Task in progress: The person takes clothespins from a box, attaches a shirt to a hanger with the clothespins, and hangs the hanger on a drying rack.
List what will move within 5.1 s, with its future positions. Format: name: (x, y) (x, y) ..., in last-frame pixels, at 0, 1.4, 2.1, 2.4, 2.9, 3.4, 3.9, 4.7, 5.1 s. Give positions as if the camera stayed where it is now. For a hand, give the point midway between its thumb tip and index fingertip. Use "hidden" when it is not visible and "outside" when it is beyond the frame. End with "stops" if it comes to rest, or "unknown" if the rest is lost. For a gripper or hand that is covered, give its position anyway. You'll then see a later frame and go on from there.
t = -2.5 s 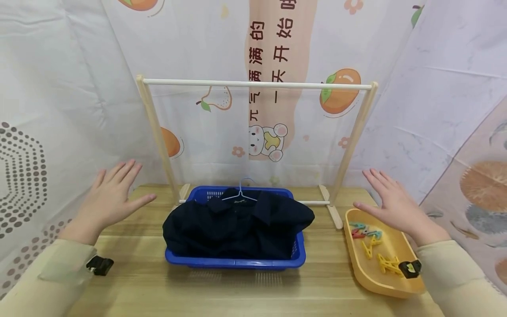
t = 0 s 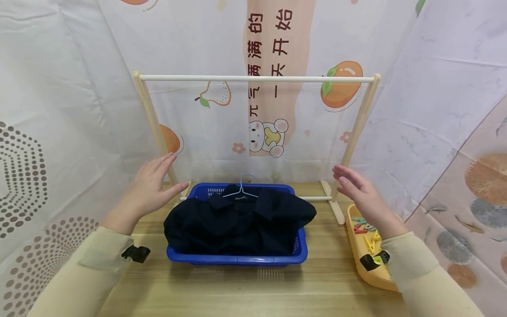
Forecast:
left hand: (177, 170) (191, 182) (195, 193) (196, 196) (195, 201) (195, 207) (197, 212) stops
right hand: (338, 174) (319, 182) (311, 188) (310, 191) (307, 196) stops

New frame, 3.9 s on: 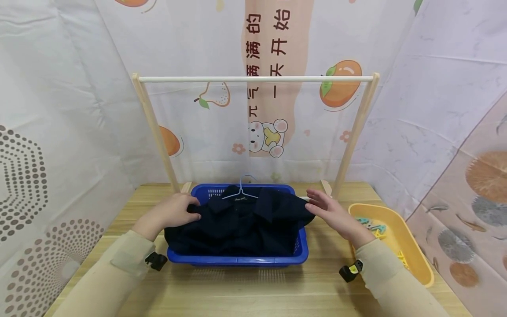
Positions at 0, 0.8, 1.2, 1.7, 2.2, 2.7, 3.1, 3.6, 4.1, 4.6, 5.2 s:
left hand: (197, 213) (195, 213) (195, 213) (195, 213) (194, 212) (195, 208) (195, 205) (194, 200) stops

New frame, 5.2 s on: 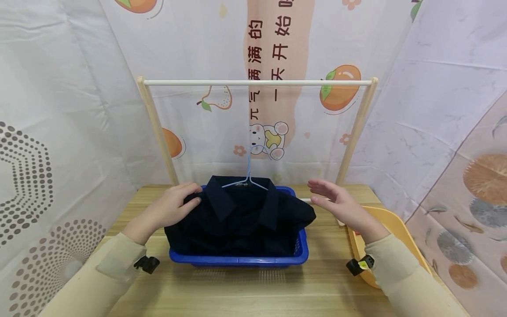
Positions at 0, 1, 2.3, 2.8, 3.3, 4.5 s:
left hand: (198, 198) (182, 199) (174, 207) (169, 204) (170, 200) (178, 198)
right hand: (310, 191) (310, 192) (312, 193) (314, 190) (323, 185) (354, 179)

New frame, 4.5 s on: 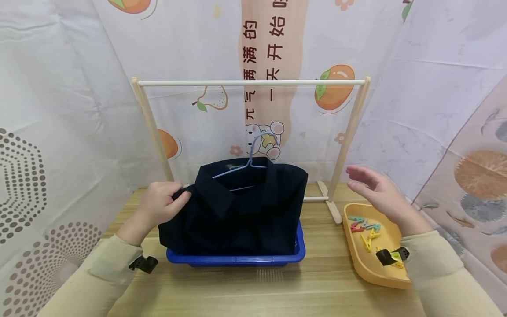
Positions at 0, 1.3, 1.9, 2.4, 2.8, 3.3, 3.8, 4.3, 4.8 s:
right hand: (349, 177) (368, 174) (369, 177) (366, 184) (365, 189) (365, 193) (363, 196) (362, 198) (362, 203)

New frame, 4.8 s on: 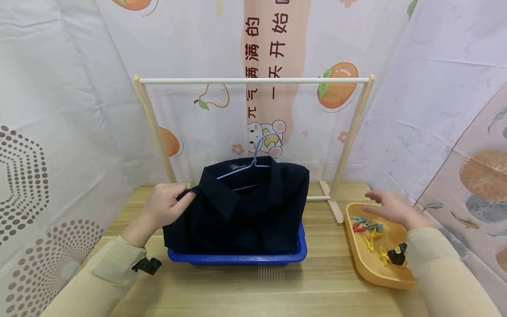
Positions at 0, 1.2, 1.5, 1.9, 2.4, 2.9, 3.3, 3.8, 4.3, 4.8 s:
right hand: (364, 203) (361, 215) (358, 219) (357, 221) (358, 222) (359, 223) (358, 226) stops

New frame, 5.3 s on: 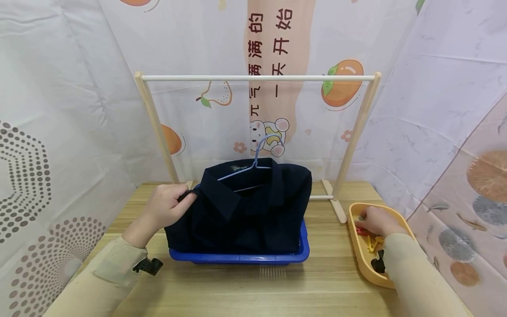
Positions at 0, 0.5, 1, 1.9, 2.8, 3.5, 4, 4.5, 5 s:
teal clothespin: (362, 217) (363, 217) (365, 216) (367, 213) (369, 205) (366, 197) (362, 194) (358, 189) (355, 185)
right hand: (361, 228) (363, 226) (363, 222) (369, 220) (368, 210) (365, 202) (362, 195) (359, 191) (357, 189)

